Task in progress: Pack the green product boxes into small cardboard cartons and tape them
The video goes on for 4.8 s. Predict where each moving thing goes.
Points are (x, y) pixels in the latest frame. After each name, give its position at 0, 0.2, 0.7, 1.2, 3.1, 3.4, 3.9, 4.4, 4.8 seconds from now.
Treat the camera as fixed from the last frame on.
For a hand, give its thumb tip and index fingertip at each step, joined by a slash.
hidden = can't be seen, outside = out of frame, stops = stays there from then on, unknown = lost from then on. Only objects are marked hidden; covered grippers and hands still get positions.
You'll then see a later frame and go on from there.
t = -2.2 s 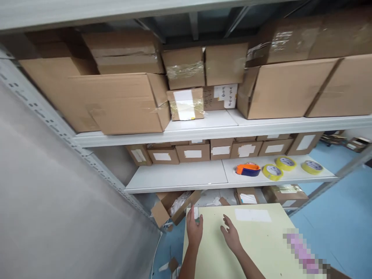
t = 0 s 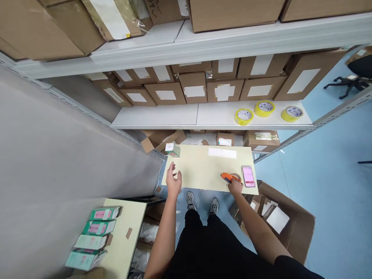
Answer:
left hand: (179, 171)/(173, 162) (182, 175)/(178, 166) (154, 212)/(148, 201) outside outside outside outside outside outside
right hand: (229, 182)/(230, 179) (222, 175)/(224, 169) (176, 192)/(178, 179) outside outside outside outside outside outside

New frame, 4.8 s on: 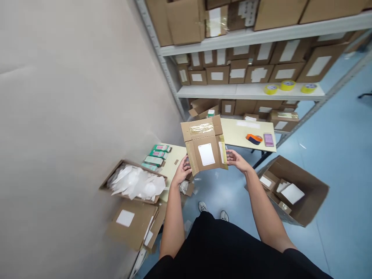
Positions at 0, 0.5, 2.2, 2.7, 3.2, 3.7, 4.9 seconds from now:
small brown cardboard carton with white label: (205, 145) (223, 124) (230, 117) (228, 117) (225, 116) (228, 117) (225, 124)
left hand: (192, 170)/(188, 156) (208, 141)/(209, 131) (225, 113)/(220, 112) (221, 113)/(218, 112) (219, 120)/(216, 116) (220, 121)/(220, 119) (220, 124)/(217, 120)
right hand: (226, 163)/(225, 153) (239, 141)/(240, 131) (239, 129)/(236, 127) (240, 125)/(240, 122) (234, 121)/(235, 123) (232, 125)/(234, 124) (233, 128)/(236, 125)

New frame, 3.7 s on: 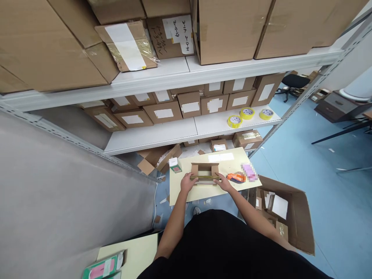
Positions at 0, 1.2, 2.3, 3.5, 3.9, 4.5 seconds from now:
orange and blue tape dispenser: (236, 177) (236, 177) (236, 177) (230, 163) (208, 173) (210, 172)
right hand: (213, 180)/(214, 173) (213, 177)/(214, 170) (222, 170)/(220, 163) (231, 166)/(230, 166) (209, 178)/(208, 173) (211, 178)/(209, 172)

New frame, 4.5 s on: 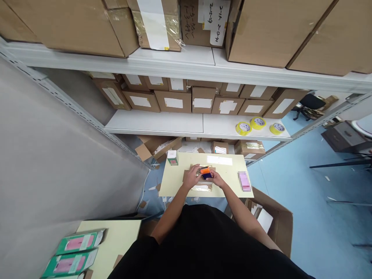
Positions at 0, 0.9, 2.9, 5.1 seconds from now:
orange and blue tape dispenser: (206, 173) (206, 172) (202, 173) (229, 182)
left hand: (201, 174)/(202, 168) (191, 166)/(193, 168) (195, 178)/(193, 168) (197, 180)/(193, 166)
right hand: (206, 180)/(206, 173) (204, 175)/(206, 173) (202, 174)/(206, 173) (212, 173)/(214, 173)

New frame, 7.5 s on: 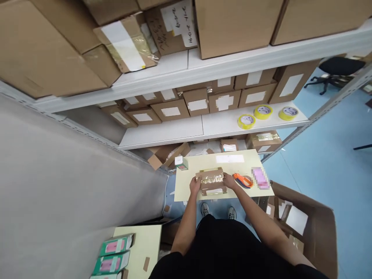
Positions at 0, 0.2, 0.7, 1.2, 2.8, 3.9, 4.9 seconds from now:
small brown cardboard carton with white label: (211, 181) (206, 171) (209, 179) (210, 176) (214, 181) outside outside
left hand: (200, 177)/(199, 178) (191, 173)/(190, 171) (201, 189)/(197, 177) (195, 183)/(195, 175) (212, 198)/(216, 196) outside outside
right hand: (222, 178)/(221, 176) (220, 169)/(220, 170) (221, 186)/(222, 179) (226, 188)/(226, 177) (222, 178)/(219, 165) outside outside

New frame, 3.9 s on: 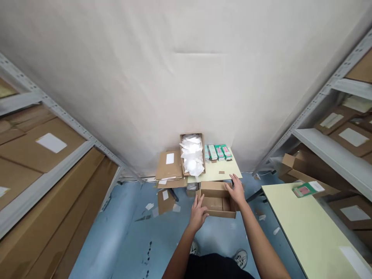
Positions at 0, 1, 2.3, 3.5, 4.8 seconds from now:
small green and white product box: (308, 189) (308, 189) (308, 189) (308, 189) (296, 181)
small brown cardboard carton with white label: (217, 200) (189, 181) (213, 185) (346, 245) (331, 217)
clear plastic packing bag with white label: hidden (190, 157) (208, 188) (334, 237) (323, 211)
left hand: (206, 215)/(208, 213) (181, 196)/(183, 194) (201, 198)/(204, 197) (302, 228)/(306, 229) (302, 173)/(299, 168)
right hand: (227, 184)/(229, 176) (190, 152)/(189, 153) (216, 187)/(219, 176) outside (314, 178)/(309, 178)

